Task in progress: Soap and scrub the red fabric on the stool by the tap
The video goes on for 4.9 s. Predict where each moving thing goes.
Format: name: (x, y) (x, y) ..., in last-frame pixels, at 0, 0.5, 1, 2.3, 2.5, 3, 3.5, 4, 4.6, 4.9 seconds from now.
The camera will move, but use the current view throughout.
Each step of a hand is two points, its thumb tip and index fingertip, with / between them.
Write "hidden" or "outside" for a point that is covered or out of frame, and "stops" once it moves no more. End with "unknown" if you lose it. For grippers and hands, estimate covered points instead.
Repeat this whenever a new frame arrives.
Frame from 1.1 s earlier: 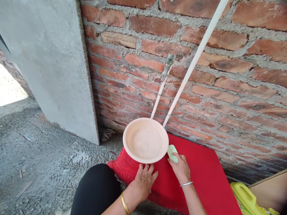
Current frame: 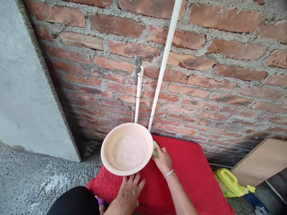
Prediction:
light green scrub brush: (156, 149) (205, 169) (201, 184) (151, 168) (165, 165) (180, 174) (171, 181) (174, 180) (179, 176) (209, 179)
left hand: (142, 206)/(145, 179) (142, 204)/(145, 179) (140, 209)/(147, 177) (138, 203)/(139, 181) (137, 201)/(139, 181) (139, 208)/(143, 184) (139, 206)/(145, 182) (141, 207)/(148, 180) outside/(157, 182) (141, 212)/(153, 180)
right hand: (153, 155)/(154, 150) (202, 169)/(205, 170) (199, 189)/(200, 182) (152, 174)/(152, 165) (164, 170)/(166, 163) (178, 180)/(180, 173) (170, 190)/(170, 180) (175, 189)/(173, 180) (179, 184)/(177, 177) (207, 183)/(207, 178)

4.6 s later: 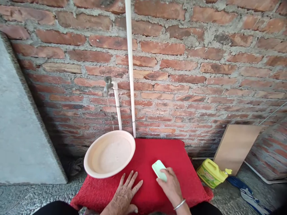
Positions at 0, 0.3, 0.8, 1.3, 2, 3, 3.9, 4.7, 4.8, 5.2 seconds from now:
light green scrub brush: (160, 171) (187, 168) (173, 160) (179, 159) (148, 152) (186, 148) (145, 144) (193, 155) (191, 157) (163, 168)
left hand: outside/(142, 182) (129, 214)/(139, 181) (127, 197)/(136, 182) (130, 195)/(138, 181) (136, 204)/(141, 180) (137, 212)/(142, 181) (135, 198)/(142, 180) outside/(142, 180) outside/(142, 180) (136, 213)/(141, 180)
right hand: (161, 178)/(159, 172) (185, 172)/(186, 168) (173, 166)/(172, 161) (178, 163)/(178, 160) (148, 157)/(147, 153) (184, 149)/(186, 148) (144, 149)/(144, 146) (190, 155)/(192, 155) (187, 157)/(189, 158) (162, 174)/(161, 170)

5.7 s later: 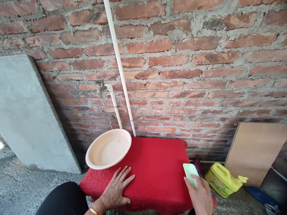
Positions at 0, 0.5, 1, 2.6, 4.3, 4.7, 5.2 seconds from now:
light green scrub brush: (191, 175) (201, 179) (205, 181) (203, 184) (205, 198) (128, 188) (137, 184)
left hand: (128, 205)/(134, 176) (127, 204)/(133, 176) (125, 202)/(133, 176) (125, 201)/(133, 176) (129, 205)/(135, 176) (113, 182)/(118, 175) (108, 182)/(111, 178)
right hand: (187, 177)/(189, 175) (198, 178)/(200, 179) (202, 180)/(204, 181) (201, 182)/(202, 184) (198, 201)/(204, 199) (125, 198)/(126, 192) (132, 193)/(137, 187)

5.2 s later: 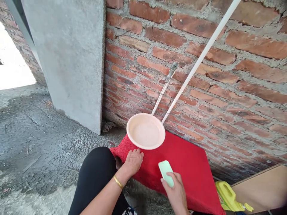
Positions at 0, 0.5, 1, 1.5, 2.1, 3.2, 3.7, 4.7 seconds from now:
light green scrub brush: (167, 173) (170, 173) (179, 181) (182, 181) (173, 164) (161, 169) (160, 159) (192, 171)
right hand: (164, 179)/(165, 175) (167, 178)/(169, 174) (174, 184)/(177, 180) (178, 183)/(180, 180) (169, 167)/(171, 165) (160, 175)/(161, 170) (157, 164)/(158, 161) (188, 170)/(191, 171)

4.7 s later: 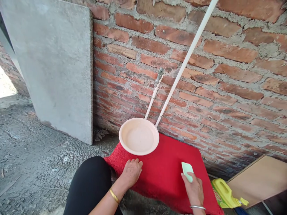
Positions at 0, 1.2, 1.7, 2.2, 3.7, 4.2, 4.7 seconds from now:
light green scrub brush: (188, 172) (175, 186) (178, 188) (180, 191) hidden hidden hidden
left hand: (140, 169)/(141, 167) (142, 170)/(143, 167) (142, 171)/(143, 166) (142, 171)/(142, 167) (143, 171)/(144, 167) (144, 172)/(144, 168) (146, 173)/(147, 169)
right hand: (184, 172)/(187, 172) (172, 192)/(175, 188) unknown

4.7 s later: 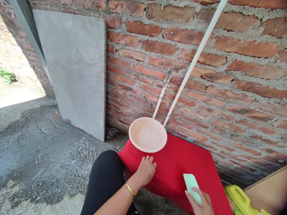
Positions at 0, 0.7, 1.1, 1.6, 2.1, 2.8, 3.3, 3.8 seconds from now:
light green scrub brush: hidden (187, 189) (198, 193) (183, 185) (176, 183) (189, 183) (183, 179) (183, 182)
left hand: (155, 171)/(155, 167) (160, 193)/(166, 170) (160, 189)/(166, 170) (161, 188)/(166, 170) (164, 194)/(166, 167) (166, 177)/(165, 162) (165, 171)/(163, 159) (164, 170)/(163, 159)

